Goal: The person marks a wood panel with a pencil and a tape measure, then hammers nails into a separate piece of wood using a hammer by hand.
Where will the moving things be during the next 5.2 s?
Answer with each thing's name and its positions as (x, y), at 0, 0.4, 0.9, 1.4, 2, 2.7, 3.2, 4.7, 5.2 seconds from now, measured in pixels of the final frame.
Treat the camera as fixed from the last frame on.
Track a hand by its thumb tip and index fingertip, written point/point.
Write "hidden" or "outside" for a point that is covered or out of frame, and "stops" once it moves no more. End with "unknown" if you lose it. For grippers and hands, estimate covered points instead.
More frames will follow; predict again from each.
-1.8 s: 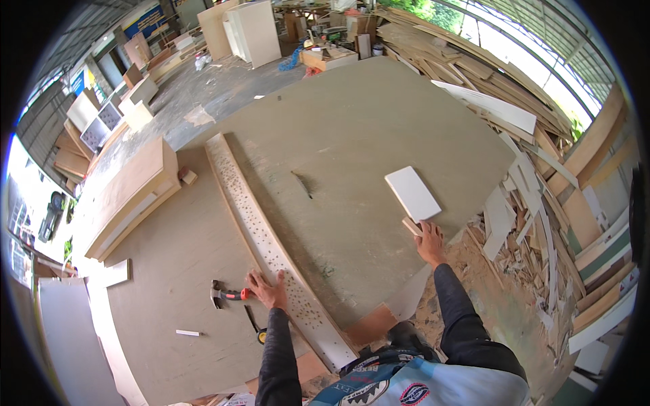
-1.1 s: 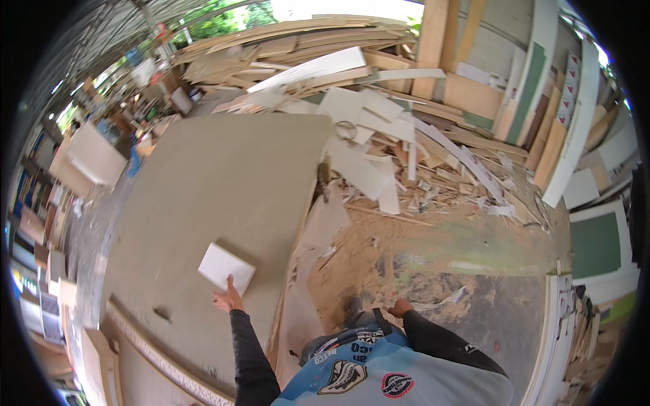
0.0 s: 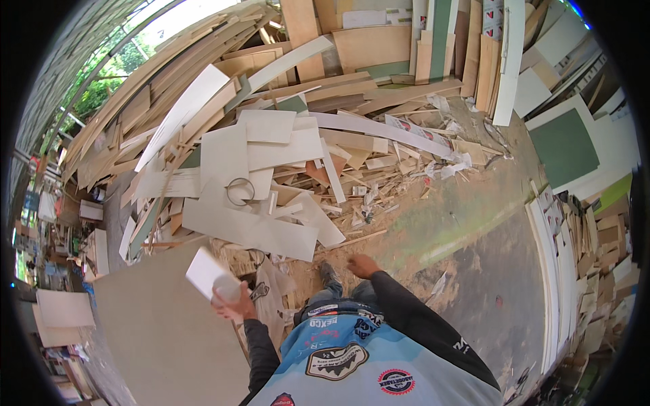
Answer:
small white rectangular board: (211, 276) (281, 214) (268, 201) (278, 202) (278, 202) (278, 202) (278, 202) hidden hidden
left hand: (245, 284)/(214, 287) (300, 230)/(272, 228) (278, 213)/(257, 213) (342, 177)/(340, 163) (330, 188)/(331, 183) (387, 236)/(380, 243) (356, 266)/(355, 261) (435, 191)/(430, 192) (488, 105)/(488, 108)
right hand: (348, 265)/(352, 264) (412, 270)/(412, 274) (395, 236)/(402, 233) (400, 241)/(406, 241) (401, 241)/(408, 243) (397, 241)/(403, 244) (407, 237)/(409, 235) (499, 197)/(498, 198) (523, 175)/(523, 175)

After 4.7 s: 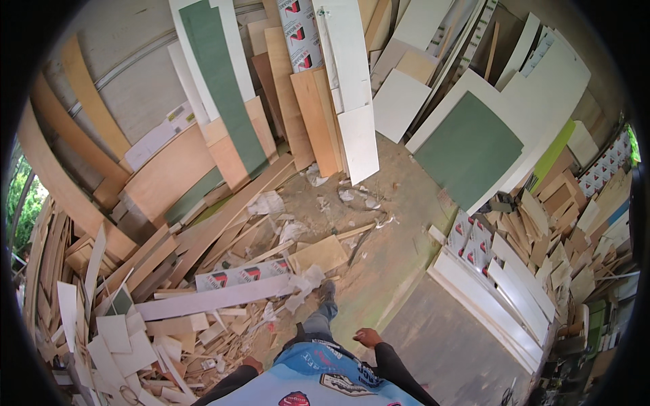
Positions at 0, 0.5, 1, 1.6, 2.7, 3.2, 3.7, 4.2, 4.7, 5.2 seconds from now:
plywood panel with one white face: hidden hidden (222, 135) (222, 135) (223, 148) (218, 146) (218, 131) (211, 137) (221, 143) (230, 149)
long green laminate strip: (223, 86) (223, 86) (223, 86) (223, 86) (231, 74) (225, 70) (219, 68) (225, 60) (249, 51) (217, 69)
short reddish plywood panel: (230, 163) (230, 163) (230, 163) (230, 163) (241, 161) (234, 158) (227, 144) (232, 142) (233, 147) (234, 158)
left hand: (263, 366)/(259, 368) (292, 227)/(293, 232) (279, 201)/(281, 204) (244, 194)/(247, 195) (233, 167)/(232, 169) (226, 167)/(225, 168) (223, 149)/(221, 149) (230, 153)/(228, 153) (236, 150)/(236, 142) (238, 155)/(241, 157)
right hand: (353, 339)/(355, 336) (393, 280)/(392, 282) (376, 210)/(381, 211) (346, 173)/(348, 177) (359, 185)/(359, 188) (355, 179)/(356, 182) (358, 187)/(357, 189) (344, 183)/(344, 185) (345, 184)/(346, 186) (336, 179)/(340, 184)

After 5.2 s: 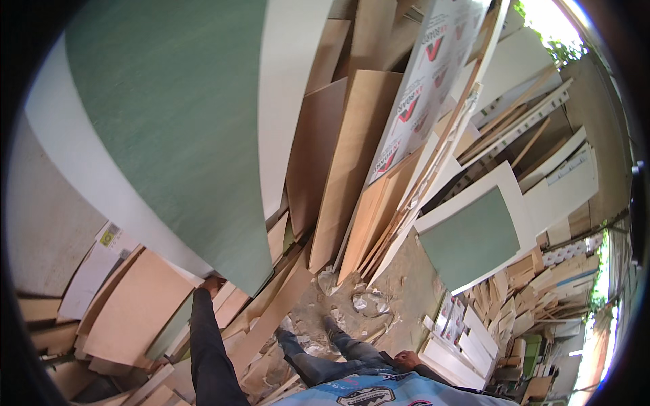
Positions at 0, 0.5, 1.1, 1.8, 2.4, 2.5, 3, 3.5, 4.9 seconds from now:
plywood panel with one white face: (222, 295) (224, 298) (197, 298) (165, 343) (194, 371) (197, 369) (234, 360) (267, 358) (344, 390)
long green laminate strip: (183, 132) (170, 140) (193, 180) stops
left hand: (224, 279)/(227, 277) (218, 286)/(215, 284) (172, 309)/(171, 310) (129, 361)/(133, 366) (139, 400)/(145, 399) (143, 402)/(151, 402) (158, 391)/(171, 388) (167, 371)/(185, 368) (344, 382)/(348, 378)
right hand: (393, 359)/(393, 359) (394, 370)/(393, 370) (384, 354)/(383, 356) (371, 331)/(370, 333) (333, 316)/(334, 312) (321, 322)/(320, 316) (297, 343)/(281, 325) (320, 323)/(321, 314) (358, 327)/(363, 323)

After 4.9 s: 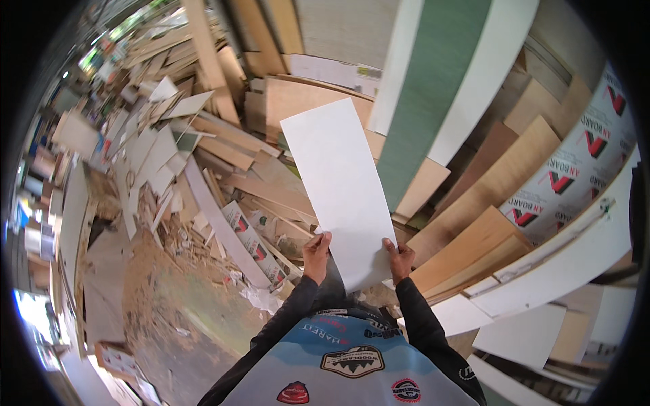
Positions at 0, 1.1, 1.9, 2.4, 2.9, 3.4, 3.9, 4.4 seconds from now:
plywood panel with one white face: (340, 193) (208, 335) (152, 378) (138, 380) (108, 356) (91, 321) (82, 307) (76, 293)
left hand: (328, 235)/(332, 243) (248, 382)/(257, 385) (185, 388)/(186, 386) (150, 387)/(148, 385) (117, 364)/(116, 363) (92, 330)/(93, 328) (82, 314)/(81, 314) (83, 301)/(81, 298)
right hand: (387, 240)/(390, 253) (247, 334)/(254, 339) (158, 356)/(169, 352) (131, 350)/(137, 345) (108, 311)/(111, 309) (94, 297)/(96, 297) (88, 305)/(88, 300) (86, 302)/(85, 298)

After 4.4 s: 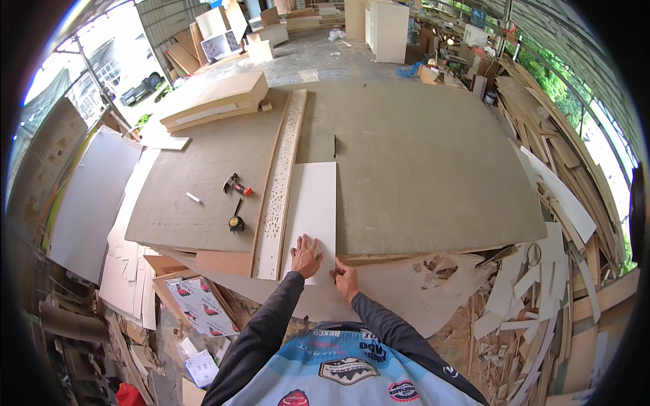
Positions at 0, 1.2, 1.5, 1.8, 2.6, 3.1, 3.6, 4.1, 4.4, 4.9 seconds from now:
plywood panel with one white face: (312, 218) (310, 220) (314, 216) (330, 231) (311, 227) (309, 228) (311, 225) (317, 220) (320, 222) (328, 230)
left hand: (321, 257)/(314, 241) (304, 288)/(302, 290) (312, 275)/(310, 259) (330, 297)/(341, 273) (318, 299)/(316, 271) (300, 309)/(298, 295) (316, 302)/(312, 278) (311, 300)/(310, 285) (306, 298)/(307, 266) (310, 298)/(321, 271)
right hand: (330, 274)/(332, 260) (333, 276)/(332, 268) (341, 270)/(337, 269) (355, 264)/(350, 255) (336, 267)/(341, 242) (338, 270)/(340, 246) (339, 268)/(340, 249) (333, 274)/(337, 255) (326, 276)/(331, 253) (331, 279)/(337, 262)

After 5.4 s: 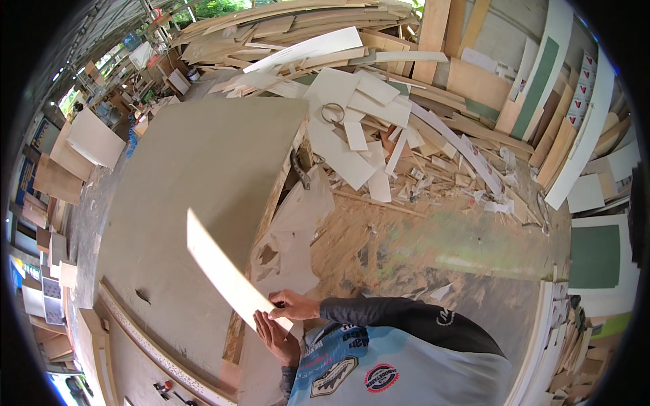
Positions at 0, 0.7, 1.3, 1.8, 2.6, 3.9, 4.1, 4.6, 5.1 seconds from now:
plywood panel with one white face: (232, 279) (374, 166) (388, 126) (358, 101) (338, 95) stops
long white-faced plywood board: (337, 152) (337, 152) (337, 152) (337, 152) (315, 159) (317, 69) (313, 60) (252, 204) (249, 293)
left hand: (281, 326)/(265, 312) (349, 192)/(351, 191) (363, 151)/(368, 154) (319, 118)/(309, 114) (310, 121)/(299, 119) (334, 108)/(320, 104) (380, 140)/(355, 126) (333, 266)/(326, 266) (341, 357)/(334, 360)
right hand: (271, 316)/(266, 312) (373, 200)/(364, 200) (402, 154)/(400, 153) (380, 122)/(380, 122) (373, 194)/(382, 191) (366, 125)/(361, 134) (351, 135)/(340, 148) (309, 227)/(318, 238) (293, 156)/(295, 162)

